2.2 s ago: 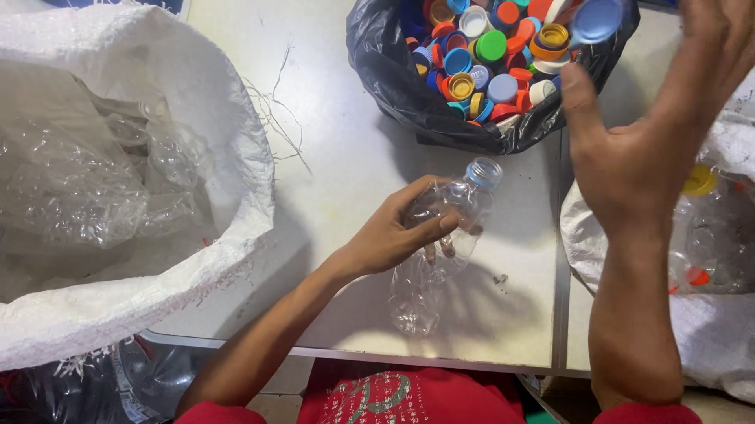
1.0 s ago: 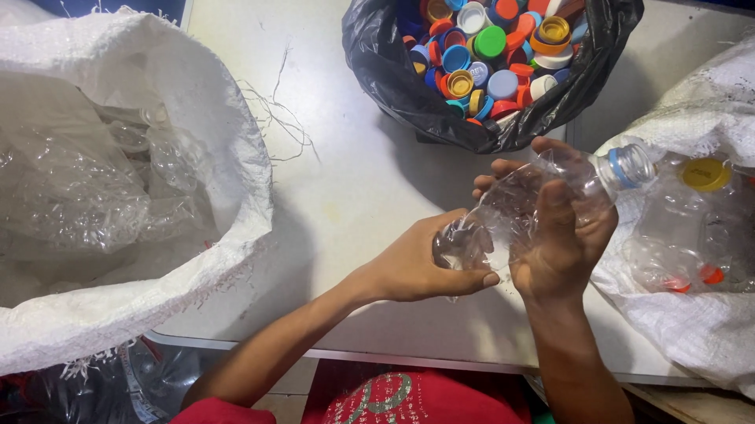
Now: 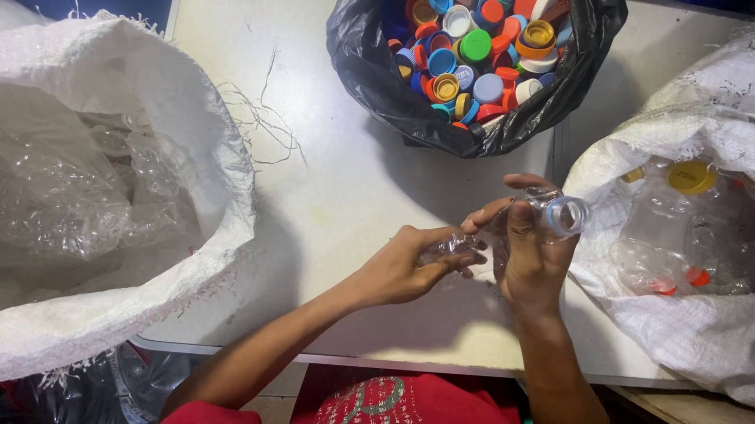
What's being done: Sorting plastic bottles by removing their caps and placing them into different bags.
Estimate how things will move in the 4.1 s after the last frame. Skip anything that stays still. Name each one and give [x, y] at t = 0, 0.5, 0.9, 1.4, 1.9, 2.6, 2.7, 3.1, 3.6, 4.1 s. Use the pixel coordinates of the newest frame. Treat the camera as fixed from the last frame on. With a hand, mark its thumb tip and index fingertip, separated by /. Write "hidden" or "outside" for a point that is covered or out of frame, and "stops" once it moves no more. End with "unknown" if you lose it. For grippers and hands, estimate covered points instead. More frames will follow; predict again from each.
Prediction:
clear bottle with blue neck ring: [505, 236] [486, 251] [471, 256] [469, 273] [477, 258] [521, 237] [526, 226] [528, 192] [207, 205] [99, 208]
left hand: [472, 266]/[480, 252] [464, 285]/[478, 292] [465, 274]/[455, 289] [468, 311]/[461, 326] [476, 308]/[464, 301] [477, 294]/[477, 277] [476, 280]/[473, 269] [445, 219]/[429, 186] [433, 208]/[424, 174] [433, 213]/[424, 188]
right hand: [521, 207]/[507, 180] [511, 209]/[496, 188] [484, 218]/[485, 233] [487, 238]/[467, 235] [522, 230]/[501, 246] [564, 205]/[568, 187] [579, 199]/[583, 185] [597, 210]/[595, 203] [271, 253]/[279, 209] [105, 320]/[51, 307]

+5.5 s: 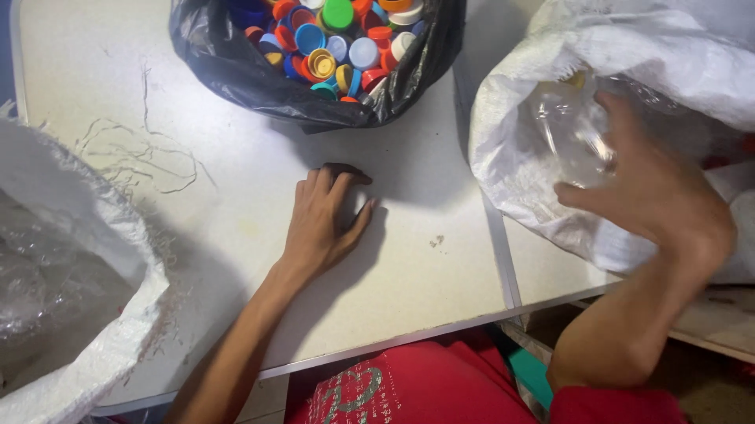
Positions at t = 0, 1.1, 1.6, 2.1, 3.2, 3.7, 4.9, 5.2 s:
clear bottle with yellow neck ring: [574, 132] [332, 296] [329, 297] [350, 266] [305, 301] [328, 298] [324, 259] [336, 262]
yellow bottle cap: [573, 80] [350, 223] [360, 222] [386, 190] [365, 226] [393, 222] [377, 174] [392, 183]
left hand: [372, 209]/[362, 181] [368, 272]/[389, 264] [357, 270]/[384, 265] [293, 214]/[357, 172] [311, 300]/[384, 301] [330, 300]/[387, 303] [340, 261]/[370, 276] [350, 268]/[376, 281]
right hand: [556, 196]/[606, 95] [358, 222]/[385, 217] [357, 214]/[393, 222] [385, 176]/[415, 192] [399, 235]/[371, 204] [400, 235]/[398, 198] [410, 177]/[378, 156] [399, 178]/[395, 172]

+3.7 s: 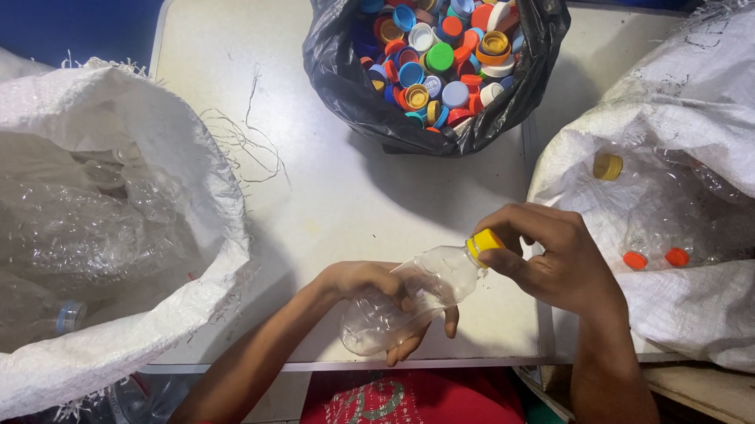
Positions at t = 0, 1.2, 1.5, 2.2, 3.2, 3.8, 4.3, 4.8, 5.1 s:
clear bottle with yellow neck ring: [412, 299] [406, 270] [415, 276] [422, 271] [420, 247] [391, 204] [391, 203] [408, 193] [412, 194]
yellow bottle cap: [486, 245] [468, 205] [478, 217] [538, 173] [422, 74] stops
left hand: [399, 305]/[447, 322] [408, 272]/[431, 294] [417, 281]/[435, 300] [430, 279]/[442, 297] [432, 252]/[447, 269] [397, 202]/[410, 185] [397, 195]/[400, 170] [412, 211]/[403, 167] [408, 212]/[404, 175]
right hand: [478, 261]/[480, 227] [495, 211]/[458, 187] [483, 209]/[472, 205] [539, 187]/[558, 165] [493, 183]/[499, 163] [406, 248]/[398, 225] [408, 237]/[402, 217] [425, 224]/[418, 194] [426, 217]/[420, 196]

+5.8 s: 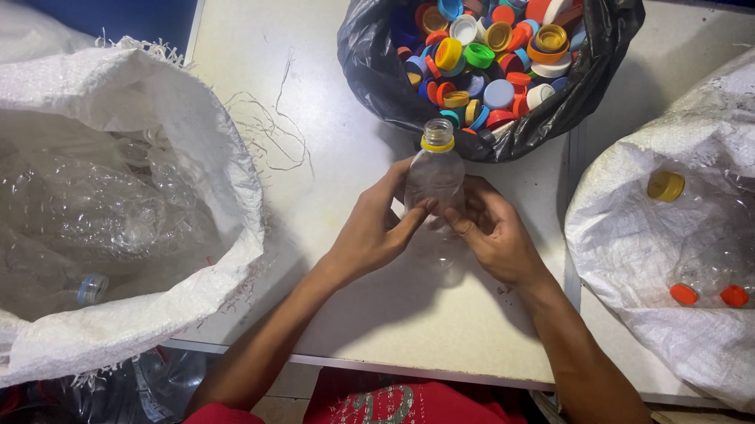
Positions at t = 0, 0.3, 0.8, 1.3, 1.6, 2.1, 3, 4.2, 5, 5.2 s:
clear bottle with yellow neck ring: [435, 200] [440, 209] [441, 217] [434, 232] [433, 234] [432, 232] [466, 178] [452, 179] [440, 163] [433, 186]
left hand: [433, 206]/[430, 165] [429, 205]/[430, 166] [440, 212]/[439, 177] [446, 217]/[437, 176] [444, 218]/[442, 182] [441, 214]/[444, 181] [448, 212]/[451, 183] [439, 198]/[441, 177] [428, 193]/[428, 172] [425, 211]/[429, 170]
right hand: [450, 213]/[445, 184] [446, 212]/[438, 193] [457, 216]/[453, 181] [457, 219]/[451, 185] [453, 222]/[448, 193] [454, 212]/[453, 190] [463, 211]/[465, 188] [457, 204]/[455, 185] [452, 217]/[464, 184] [472, 215]/[503, 178]

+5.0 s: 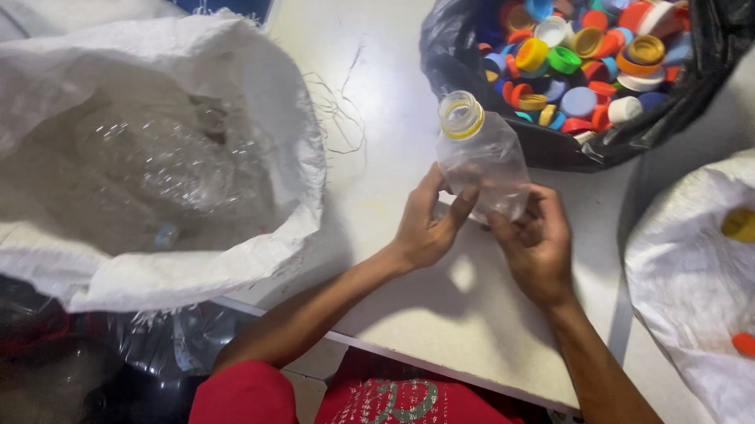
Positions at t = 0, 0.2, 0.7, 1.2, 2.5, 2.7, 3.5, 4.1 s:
clear bottle with yellow neck ring: [484, 165] [467, 189] [372, 178] [132, 155] stops
small clear bottle: hidden hidden hidden hidden outside outside [548, 256] [512, 267]
small red-orange bottle cap: [744, 344] hidden hidden hidden [751, 327] outside [611, 261] [566, 261]
left hand: [473, 192]/[475, 171] [465, 209]/[475, 169] [481, 216]/[493, 189] [465, 213]/[476, 192] [488, 238]/[498, 213] [487, 236]/[498, 216] [523, 280]/[535, 219] [495, 303]/[500, 277]
right hand: [492, 220]/[510, 188] [515, 220]/[554, 187] [412, 223]/[471, 167] [155, 235]/[56, 182] [709, 318]/outside [753, 321]/outside [601, 262]/[610, 263] [553, 268]/[564, 254]

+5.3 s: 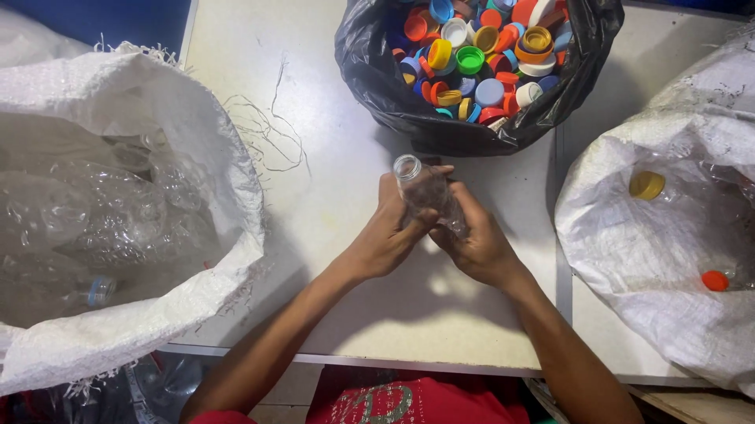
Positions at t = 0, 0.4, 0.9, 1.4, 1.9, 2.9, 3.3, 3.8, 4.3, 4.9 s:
small clear bottle: [429, 197] [426, 212] [436, 249] [426, 215] [457, 241] [463, 274] [468, 333] [464, 229] [469, 193] [196, 256]
left hand: [433, 210]/[441, 171] [425, 202]/[439, 193] [451, 257]/[459, 252] [432, 204]/[431, 196] [411, 248]/[462, 203] [464, 303]/[457, 304] [462, 355]/[436, 341] [450, 254]/[448, 260] [391, 175]/[450, 210] [426, 180]/[463, 217]
right hand: [437, 227]/[436, 189] [433, 226]/[427, 240] [425, 284]/[424, 276] [430, 250]/[426, 245] [470, 200]/[445, 227] [471, 266]/[455, 243] [492, 328]/[461, 301] [456, 218]/[462, 200] [488, 209]/[541, 184] [257, 304]/[227, 248]

